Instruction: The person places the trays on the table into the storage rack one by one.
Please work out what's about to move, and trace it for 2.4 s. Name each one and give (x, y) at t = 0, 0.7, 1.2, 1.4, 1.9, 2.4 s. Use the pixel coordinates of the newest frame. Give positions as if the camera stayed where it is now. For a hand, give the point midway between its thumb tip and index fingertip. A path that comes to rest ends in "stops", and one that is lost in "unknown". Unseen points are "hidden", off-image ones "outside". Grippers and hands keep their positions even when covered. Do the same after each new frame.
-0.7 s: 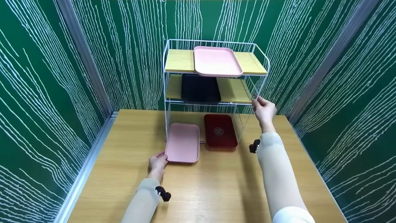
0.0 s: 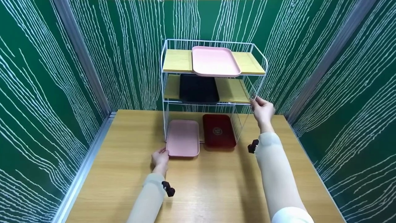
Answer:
left hand: (175, 147) (181, 147) (183, 148) (185, 147) (187, 147) (188, 145)

